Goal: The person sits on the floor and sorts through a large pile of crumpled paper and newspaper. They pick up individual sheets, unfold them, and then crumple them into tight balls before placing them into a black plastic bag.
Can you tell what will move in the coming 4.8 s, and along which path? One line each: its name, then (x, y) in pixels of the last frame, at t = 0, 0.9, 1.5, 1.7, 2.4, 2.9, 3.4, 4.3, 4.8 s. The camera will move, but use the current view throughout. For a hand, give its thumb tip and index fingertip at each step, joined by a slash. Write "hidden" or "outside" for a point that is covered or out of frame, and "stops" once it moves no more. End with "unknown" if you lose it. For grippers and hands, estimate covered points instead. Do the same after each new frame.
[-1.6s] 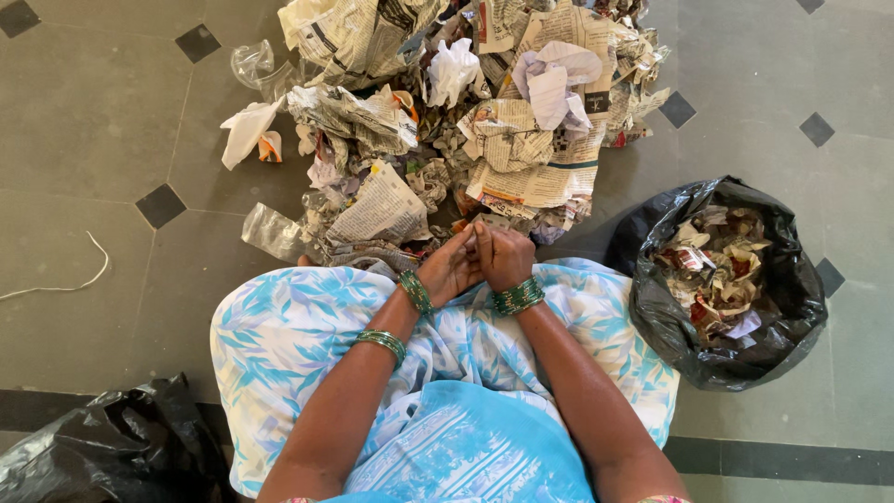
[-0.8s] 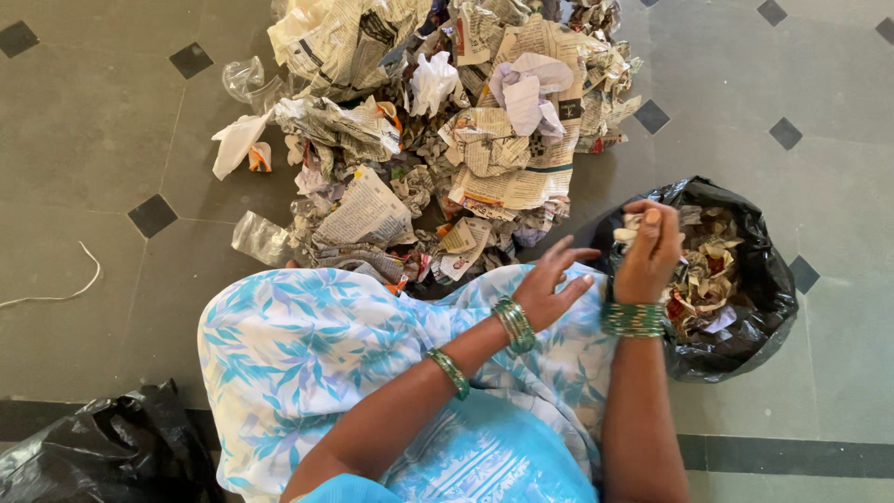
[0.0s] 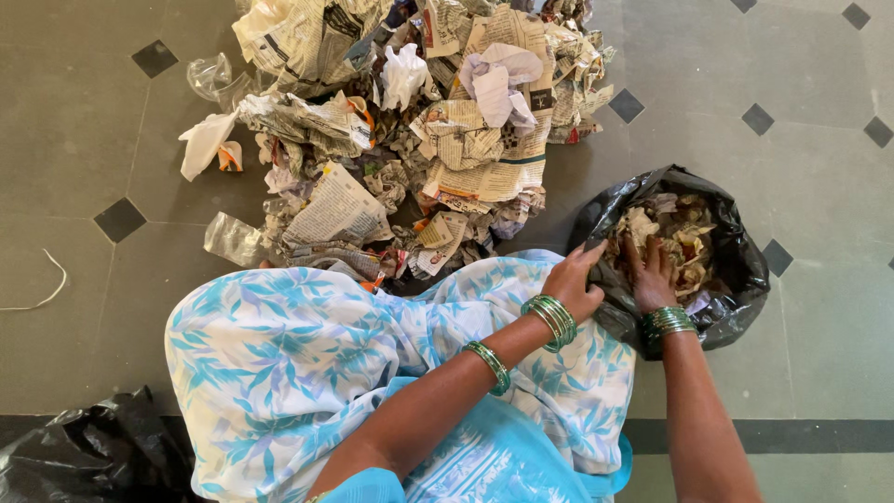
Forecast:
long newspaper sheet with yellow print: (337, 211) (337, 211) (351, 206) (360, 204) (363, 183) (420, 185) (440, 184) (450, 206) (440, 220)
black plastic bag of crumpled paper: (673, 260) (659, 247) stops
left hand: (595, 286)/(603, 240) (576, 273)/(570, 213) (343, 210)/(334, 169) (355, 209)/(339, 167) (322, 193)/(321, 188) (428, 248)/(447, 222) (400, 215)/(380, 184) (354, 208)/(331, 176) (420, 239)/(411, 196)
right hand: (631, 270)/(627, 236) (587, 244)/(612, 205) (580, 212)/(593, 170) (467, 239)/(457, 214) (450, 229)/(453, 197) (439, 256)/(465, 207) (498, 213)/(494, 206) (579, 201)/(562, 178) (577, 208)/(562, 194)

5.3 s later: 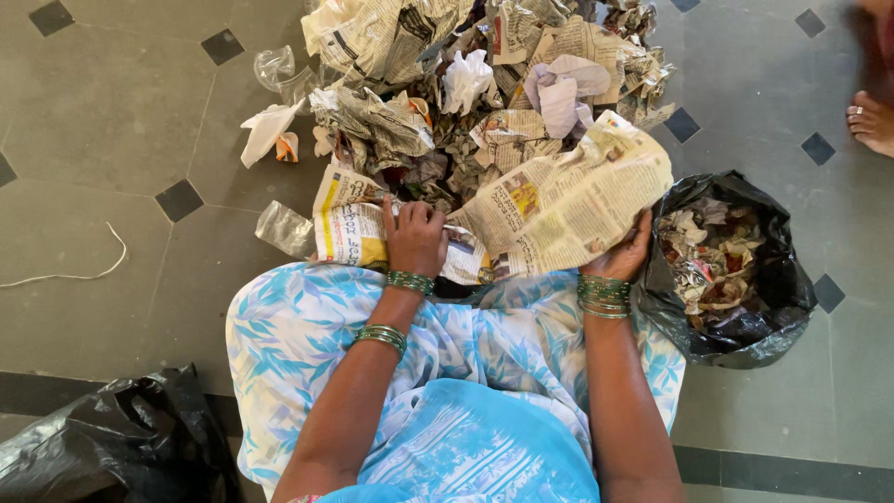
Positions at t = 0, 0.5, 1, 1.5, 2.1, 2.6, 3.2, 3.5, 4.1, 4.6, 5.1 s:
long newspaper sheet with yellow print: (492, 224) (492, 207) (459, 280) (426, 222) (506, 217) (577, 202) (565, 188) (556, 187) (542, 192) (547, 200) (521, 208)
left hand: (443, 232)/(440, 220) (438, 217)/(439, 205) (462, 222)/(458, 222) (439, 234)/(424, 216) (459, 229)/(467, 210) (424, 225)/(399, 179) (385, 203)/(382, 192) (392, 209)/(387, 192) (362, 190)/(354, 180) (380, 204)/(374, 181) (353, 184)/(353, 174)
right hand: (649, 215)/(630, 193) (579, 225)/(600, 184) (492, 236)/(529, 190) (463, 276)/(516, 204) (550, 223)/(552, 210) (595, 217)/(587, 213) (598, 211)/(603, 206) (630, 199)/(647, 177) (659, 210)/(655, 195) (677, 209)/(661, 196) (651, 213)/(659, 191)

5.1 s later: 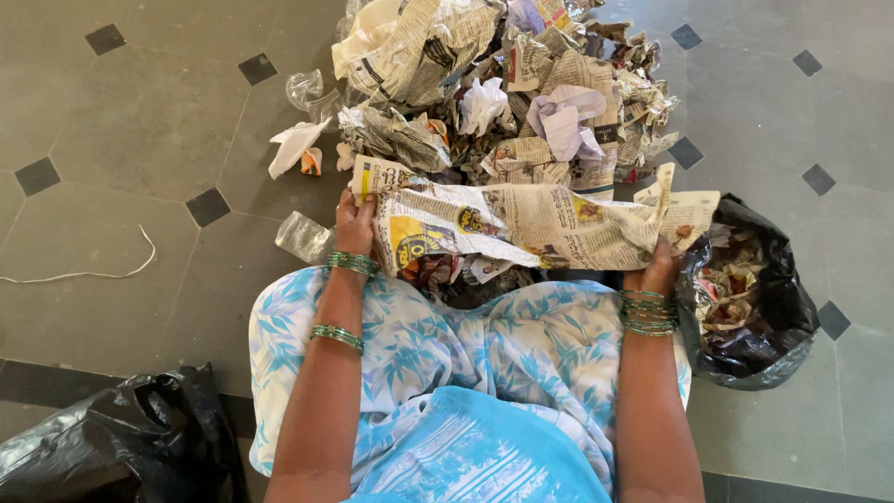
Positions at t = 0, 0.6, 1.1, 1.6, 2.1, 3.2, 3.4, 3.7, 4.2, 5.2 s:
long newspaper sheet with yellow print: (531, 224) (483, 214) (479, 216) (493, 213) (505, 221) (490, 232) (492, 230) (496, 222) (508, 227) (491, 249)
left hand: (373, 197)/(373, 187) (356, 187)/(353, 177) (355, 186)/(353, 178) (365, 187)/(363, 178) (386, 193)/(374, 176) (396, 195)/(375, 180) (397, 193)/(377, 188) (436, 204)/(411, 173) (444, 209)/(435, 173) (450, 223)/(430, 203)
right hand: (657, 232)/(665, 212) (587, 247)/(597, 214) (565, 245)/(581, 236) (605, 236)/(612, 226) (627, 237)/(644, 219) (575, 251)/(575, 243) (576, 250)/(577, 241) (574, 250)/(577, 242) (574, 252)/(570, 242) (529, 250)/(530, 235)

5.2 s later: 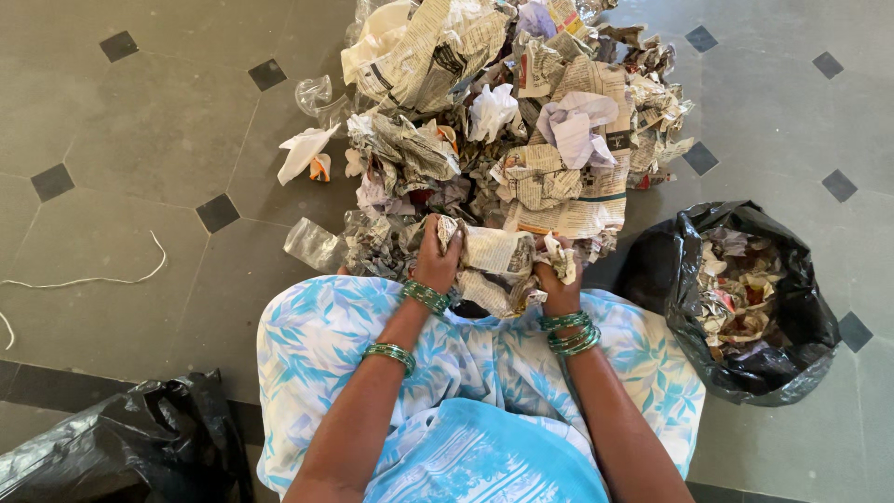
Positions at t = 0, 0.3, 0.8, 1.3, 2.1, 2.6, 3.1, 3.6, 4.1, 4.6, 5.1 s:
long newspaper sheet with yellow print: (499, 258) (509, 260) (476, 261) (448, 252) (449, 251) (457, 257) (464, 262) (470, 267) (460, 259) (503, 252) (488, 260)
left hand: (457, 232)/(437, 212) (491, 257)/(473, 227) (458, 238)/(481, 237) (443, 242)/(468, 236) (463, 232)/(484, 225) (466, 248)/(492, 252) (466, 243)/(491, 237) (471, 241)/(487, 254) (459, 234)/(492, 237) (493, 246)/(533, 264) (498, 253)/(506, 246)
right hand: (537, 260)/(538, 245) (538, 253)/(542, 240) (486, 277)/(479, 239) (457, 232)/(450, 234) (452, 277)/(447, 253) (464, 241)/(472, 251) (479, 239)/(480, 241) (488, 249)/(485, 237) (463, 266)/(463, 243) (530, 239)/(518, 257) (504, 251)/(497, 247)

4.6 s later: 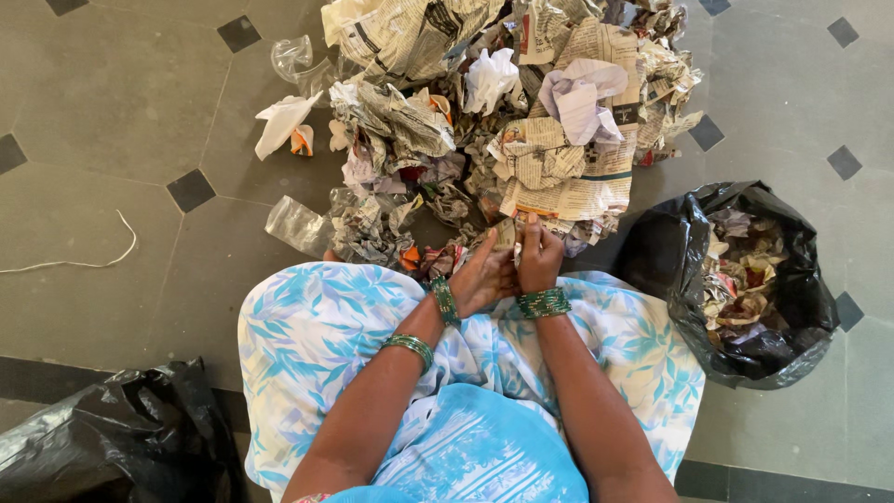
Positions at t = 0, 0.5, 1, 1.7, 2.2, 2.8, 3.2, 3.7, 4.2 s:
long newspaper sheet with yellow print: (508, 238) (492, 246) (476, 246) (615, 296) (814, 297) (706, 239) (691, 242) (703, 254) (703, 254)
black plastic bag of crumpled paper: (732, 284) (732, 284) (732, 284) (732, 284) (732, 277) (749, 277) stops
left hand: (493, 227)/(533, 245) (497, 235)/(506, 226) (457, 225)/(482, 225) (522, 238)/(557, 237) (694, 318)/(683, 272) (655, 309)/(674, 248) (655, 309)/(675, 245) (648, 305)/(660, 239) (647, 304)/(653, 235)
right hand: (532, 219)/(518, 238) (505, 232)/(497, 228) (463, 257)/(460, 234) (557, 249)/(554, 247) (796, 251)/(773, 259) (648, 294)/(667, 237) (642, 262)/(641, 230) (672, 288)/(696, 231) (659, 287)/(663, 244)

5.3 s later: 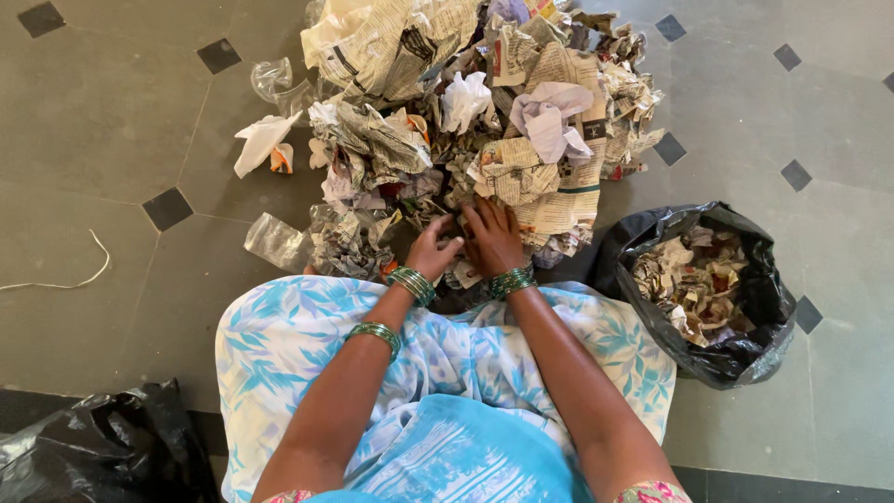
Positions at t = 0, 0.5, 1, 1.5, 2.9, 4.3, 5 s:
small wrinkled newspaper piece: (514, 170) (514, 170) (514, 170) (514, 170) (514, 170) (481, 196) (468, 193)
left hand: (461, 242)/(447, 217) (469, 247)/(449, 206) (465, 227)/(440, 202) (445, 206)/(429, 199) (458, 229)/(426, 199) (466, 233)/(443, 202) (474, 240)/(453, 202)
right hand: (467, 244)/(466, 204) (475, 237)/(479, 205) (480, 233)/(501, 191) (484, 227)/(509, 187) (582, 210)/(615, 179) (518, 220)/(525, 207) (478, 236)/(495, 199)

